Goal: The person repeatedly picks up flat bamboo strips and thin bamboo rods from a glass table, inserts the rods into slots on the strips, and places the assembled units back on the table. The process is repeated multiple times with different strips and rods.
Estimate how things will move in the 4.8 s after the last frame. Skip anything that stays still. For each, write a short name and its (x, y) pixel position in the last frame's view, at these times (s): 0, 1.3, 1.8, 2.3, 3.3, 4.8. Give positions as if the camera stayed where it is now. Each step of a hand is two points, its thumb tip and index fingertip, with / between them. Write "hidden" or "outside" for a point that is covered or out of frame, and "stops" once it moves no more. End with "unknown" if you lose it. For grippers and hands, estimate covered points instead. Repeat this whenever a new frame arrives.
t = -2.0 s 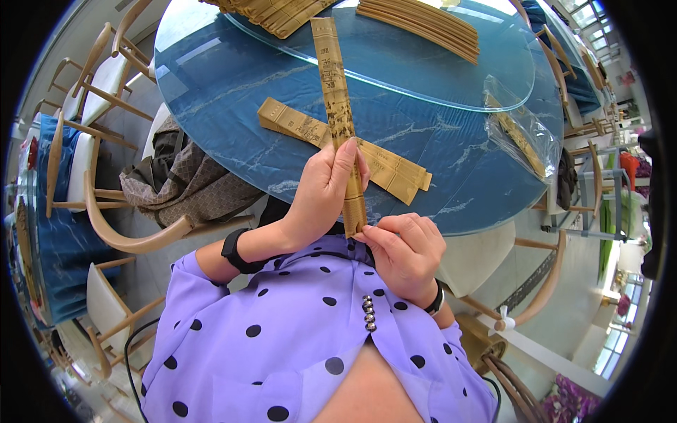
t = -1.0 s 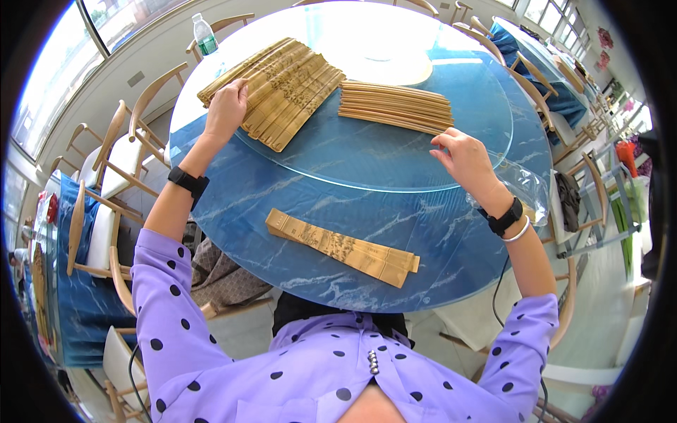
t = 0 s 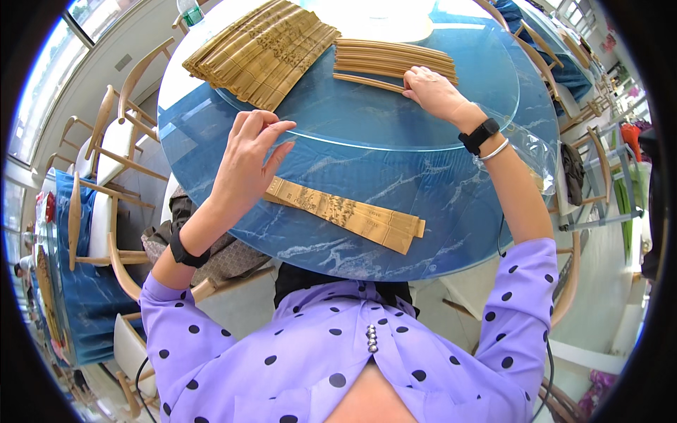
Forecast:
gold printed paper chopstick sleeve: (336, 209) (334, 214) (306, 246) (302, 238) (296, 230) (293, 217)
pair of bamboo chopsticks: (391, 88) (417, 208) (388, 227) (373, 219) (363, 220) (415, 254)
left hand: (288, 145)/(289, 124) (363, 250)/(379, 221) (366, 294)/(369, 254) (367, 293)/(371, 253) (368, 264)/(365, 248) (355, 253)/(346, 229)
right hand: (404, 89)/(411, 85) (400, 244)/(394, 240) (384, 276)/(375, 272) (372, 274)/(373, 269) (375, 262)/(370, 260) (441, 265)/(454, 249)

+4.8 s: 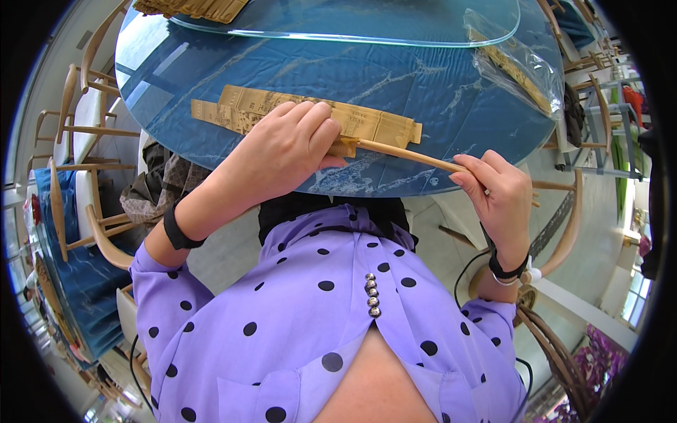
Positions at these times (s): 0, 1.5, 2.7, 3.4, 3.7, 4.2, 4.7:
gold printed paper chopstick sleeve: (259, 124) (268, 121) (282, 118) (209, 112) (207, 112) (222, 104) (242, 89)
pair of bamboo chopsticks: (418, 158) (404, 174) (352, 103) (376, 142) (371, 140) (367, 149) (355, 152)
left hand: (342, 164)/(327, 133) (347, 170)/(334, 145) (305, 136)/(338, 129) (247, 108)/(269, 86) (259, 106)/(273, 85) (270, 103)/(288, 92) (289, 107)/(300, 97)
right hand: (448, 179)/(462, 160) (448, 187)/(455, 192) (355, 165)/(345, 166) (411, 180)/(413, 171) (407, 180)/(409, 171) (400, 180)/(402, 175) (386, 183)/(395, 190)

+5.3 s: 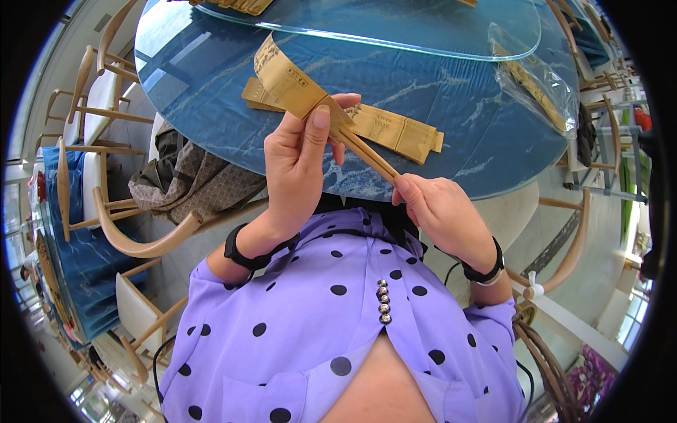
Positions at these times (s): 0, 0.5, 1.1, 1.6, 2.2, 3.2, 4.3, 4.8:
gold printed paper chopstick sleeve: (286, 82) (302, 65) (283, 65) (284, 78) (216, 97) (245, 98) (239, 102) (243, 74)
pair of bamboo chopsticks: (372, 160) (373, 141) (369, 147) (374, 146) (368, 141) (375, 140) (375, 135) (365, 139)
left hand: (314, 107)/(346, 104) (332, 103)/(360, 114) (296, 84)/(345, 92) (313, 99)/(352, 105) (225, 93)/(271, 87) (294, 103)/(336, 107) (300, 109)/(341, 105) (293, 92)/(333, 103)
right hand: (398, 179)/(408, 204) (392, 161)/(391, 168) (377, 169)/(384, 166) (377, 164)/(386, 160) (432, 185)/(440, 175) (453, 169)/(452, 175) (465, 163)/(451, 154) (407, 181)/(413, 160)

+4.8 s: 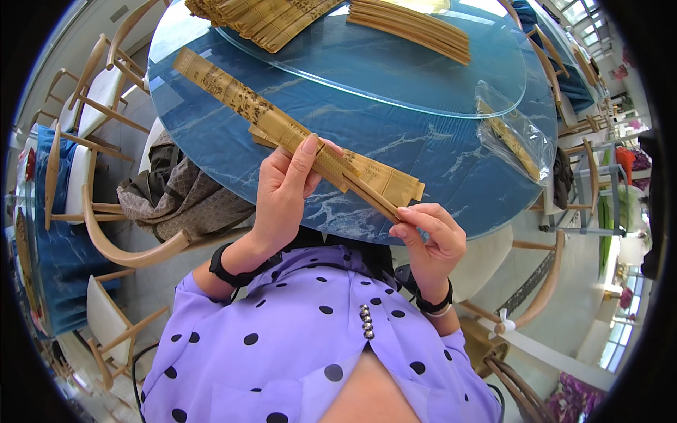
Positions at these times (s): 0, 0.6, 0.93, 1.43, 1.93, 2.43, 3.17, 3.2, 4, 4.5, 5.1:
gold printed paper chopstick sleeve: (264, 114) (292, 97) (312, 113) (300, 121) (319, 130) (318, 132) (357, 113) (362, 108) outside outside hidden
pair of bamboo chopsticks: (360, 187) (350, 206) (345, 220) (346, 223) hidden hidden hidden hidden hidden hidden hidden
left hand: (306, 140)/(338, 154) (327, 148)/(347, 172) (324, 138)/(341, 159) (314, 132)/(331, 156) (327, 140)/(342, 165) (325, 139)/(341, 165) (350, 142)/(348, 166) (350, 135)/(344, 159) outside (307, 162)/(322, 130) (331, 206)/(340, 177)
right hand: (391, 226)/(399, 209) (359, 247)/(364, 231) (344, 254)/(351, 240) (346, 251)/(351, 237) (347, 238)/(355, 226) (347, 236)/(354, 226) (338, 239)/(348, 230) (338, 238)/(349, 228) (450, 94)/(458, 70) (417, 58)/(421, 40) (417, 59)/(416, 56)

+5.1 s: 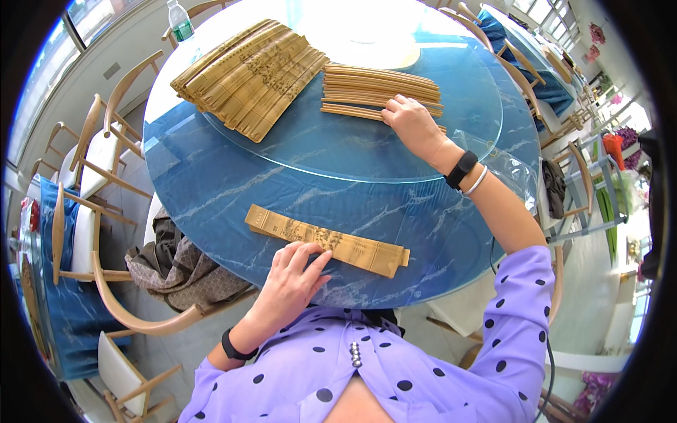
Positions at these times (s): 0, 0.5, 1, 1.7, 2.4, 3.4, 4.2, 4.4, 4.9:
gold printed paper chopstick sleeve: (326, 240) (326, 240) (326, 240) (326, 240) (335, 244) (305, 261) (293, 251) (291, 250) (300, 251)
pair of bamboo chopsticks: (379, 115) (376, 128) (388, 167) (432, 254) (415, 234) (379, 244) (433, 277) stops
left hand: (325, 279)/(330, 255) (330, 282)/(333, 262) (326, 278)/(318, 242) (358, 274)/(368, 242) (347, 271)/(366, 242) (359, 294)/(362, 270) (351, 281)/(354, 253) (350, 280)/(353, 253) (362, 282)/(359, 261)
right hand: (392, 121)/(391, 118) (380, 130)/(387, 127) (400, 179)/(406, 170) (441, 271)/(436, 267) (399, 268)/(392, 265) (372, 288)/(368, 283) (423, 287)/(442, 270) (420, 288)/(439, 266) (412, 287)/(428, 263)

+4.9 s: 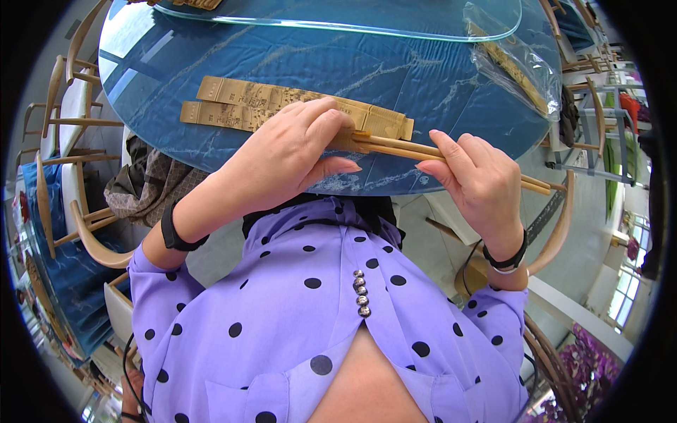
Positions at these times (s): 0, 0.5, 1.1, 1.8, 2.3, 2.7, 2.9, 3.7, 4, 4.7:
gold printed paper chopstick sleeve: (259, 119) (294, 72) (257, 83) (201, 71) (205, 67) (199, 78) (195, 92) (194, 100) (202, 93) (211, 85)
pair of bamboo chopsticks: (444, 157) (437, 145) (370, 149) (342, 125) (336, 124) (330, 125) (333, 139) (332, 146) (347, 148) (365, 155)
left hand: (349, 158)/(342, 128) (321, 120)/(318, 97) (277, 97)/(316, 101) (220, 88)/(266, 85) (245, 95)/(276, 116) (231, 99)/(268, 108) (199, 97)/(250, 97) (171, 109)/(209, 115) (187, 105)/(224, 107) (201, 100)/(237, 108)
right hand: (418, 169)/(440, 137) (409, 153)/(429, 123) (354, 160)/(367, 124) (401, 174)/(414, 160) (393, 174)/(404, 160) (392, 177)/(403, 162) (387, 179)/(397, 164) (370, 179)/(381, 161) (373, 180)/(385, 161) (370, 175)/(383, 155)

